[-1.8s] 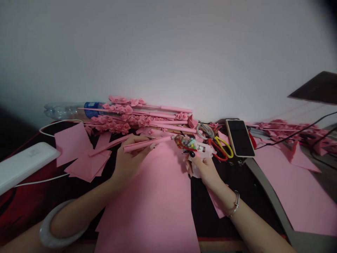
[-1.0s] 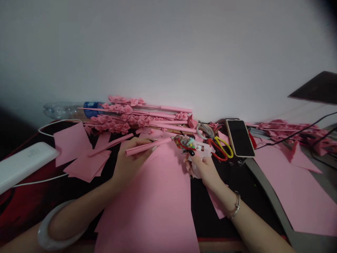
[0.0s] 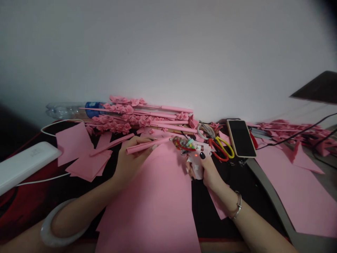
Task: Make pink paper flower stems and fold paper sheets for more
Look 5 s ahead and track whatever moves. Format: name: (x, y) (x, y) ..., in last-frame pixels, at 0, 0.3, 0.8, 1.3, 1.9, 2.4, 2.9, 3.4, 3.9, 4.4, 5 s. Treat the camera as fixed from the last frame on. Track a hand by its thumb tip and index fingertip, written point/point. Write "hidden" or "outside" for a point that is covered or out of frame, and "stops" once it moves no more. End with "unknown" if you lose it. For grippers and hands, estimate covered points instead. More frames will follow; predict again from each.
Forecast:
right hand: (199, 151)/(186, 156) (189, 155)/(187, 155) (184, 159)/(183, 156) (187, 152)/(186, 159) (188, 151)/(188, 163) (189, 151)/(191, 165) (189, 150)/(188, 159) (188, 150)/(188, 162) (190, 151)/(188, 158) (187, 154)/(184, 161) (186, 153)/(186, 163)

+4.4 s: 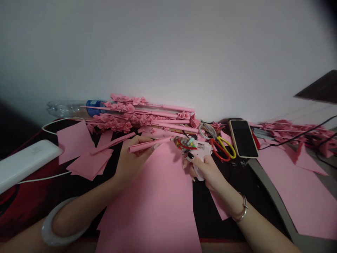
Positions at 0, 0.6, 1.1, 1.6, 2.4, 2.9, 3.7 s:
rolled pink paper tube: (151, 144) (153, 148) (153, 147) (152, 149) (153, 152) (154, 154) (159, 155)
decorated white hot glue gun: (194, 148) (195, 149) (195, 149) (192, 151) (191, 154) (189, 157) (188, 164)
left hand: (155, 145)/(154, 144) (157, 149)/(156, 147) (157, 149)/(156, 147) (158, 151)/(158, 147) (161, 153)/(160, 148) (161, 153)/(159, 150) (162, 156)/(162, 151)
right hand: (188, 154)/(185, 161) (188, 152)/(187, 163) (188, 153)/(188, 164) (186, 158)/(186, 169) (183, 161)/(187, 173) (182, 163)/(184, 172) (178, 169)/(184, 181)

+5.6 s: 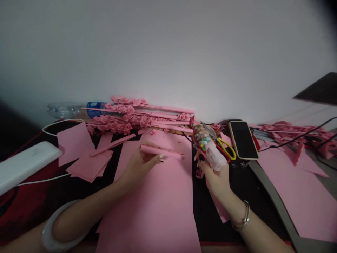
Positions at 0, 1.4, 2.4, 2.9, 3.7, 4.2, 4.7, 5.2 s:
rolled pink paper tube: (162, 153) (170, 157) (169, 151) stops

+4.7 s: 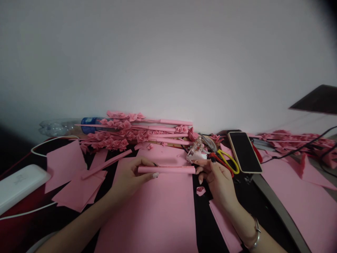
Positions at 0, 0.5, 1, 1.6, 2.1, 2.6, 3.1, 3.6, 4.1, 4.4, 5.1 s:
rolled pink paper tube: (166, 169) (166, 170) (167, 170) (167, 170) (169, 173) (169, 175) (170, 175) (170, 174) (169, 177) (168, 179) (171, 181)
left hand: (157, 173)/(154, 170) (158, 173)/(153, 170) (158, 173)/(153, 170) (157, 173)/(154, 170) (158, 177)/(155, 173) (160, 177)/(156, 173) (160, 179)/(157, 175) (160, 178)/(156, 173) (160, 183)/(161, 178) (162, 185)/(164, 180) (163, 187)/(163, 181)
right hand: (209, 160)/(198, 163) (199, 164)/(198, 167) (204, 162)/(200, 170) (198, 166)/(198, 174) (189, 178)/(191, 174) (190, 178)/(193, 175) (191, 177)/(194, 175) (190, 176)/(194, 173) (189, 176)/(193, 175) (188, 176)/(192, 175) (186, 183)/(192, 183)

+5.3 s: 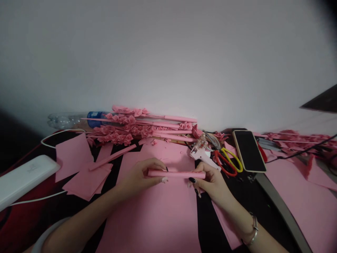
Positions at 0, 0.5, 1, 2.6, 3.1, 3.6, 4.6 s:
rolled pink paper tube: (176, 174) (180, 170) (180, 169) (166, 149) (167, 153) (166, 154) (161, 159)
decorated white hot glue gun: (202, 152) (202, 152) (202, 152) (218, 152) (209, 156) (208, 157) (202, 160)
left hand: (165, 178)/(165, 173) (162, 174)/(161, 168) (164, 170)/(157, 166) (154, 160)/(148, 156) (157, 163)/(154, 158) (157, 163)/(154, 159) (156, 165)/(156, 160)
right hand: (190, 177)/(196, 178) (193, 175)/(198, 176) (193, 174)/(198, 174) (209, 161)/(211, 168) (203, 164)/(205, 171) (201, 164)/(203, 169) (197, 167)/(199, 176)

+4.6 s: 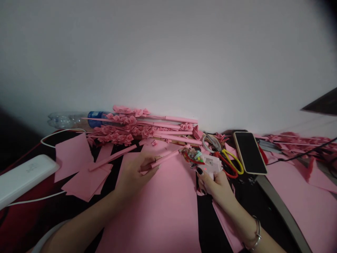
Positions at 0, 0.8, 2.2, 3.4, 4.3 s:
rolled pink paper tube: (162, 160) (167, 159) (171, 162) (170, 153) (183, 168)
decorated white hot glue gun: (203, 162) (193, 173) (185, 192) (209, 150) (204, 153)
left hand: (157, 166)/(156, 161) (159, 168)/(157, 162) (161, 170)/(163, 157) (158, 159)/(153, 154) (164, 167)/(158, 164)
right hand: (198, 169)/(199, 177) (193, 181)/(194, 186) (190, 199)/(183, 190) (210, 162)/(212, 151) (199, 172)/(199, 169)

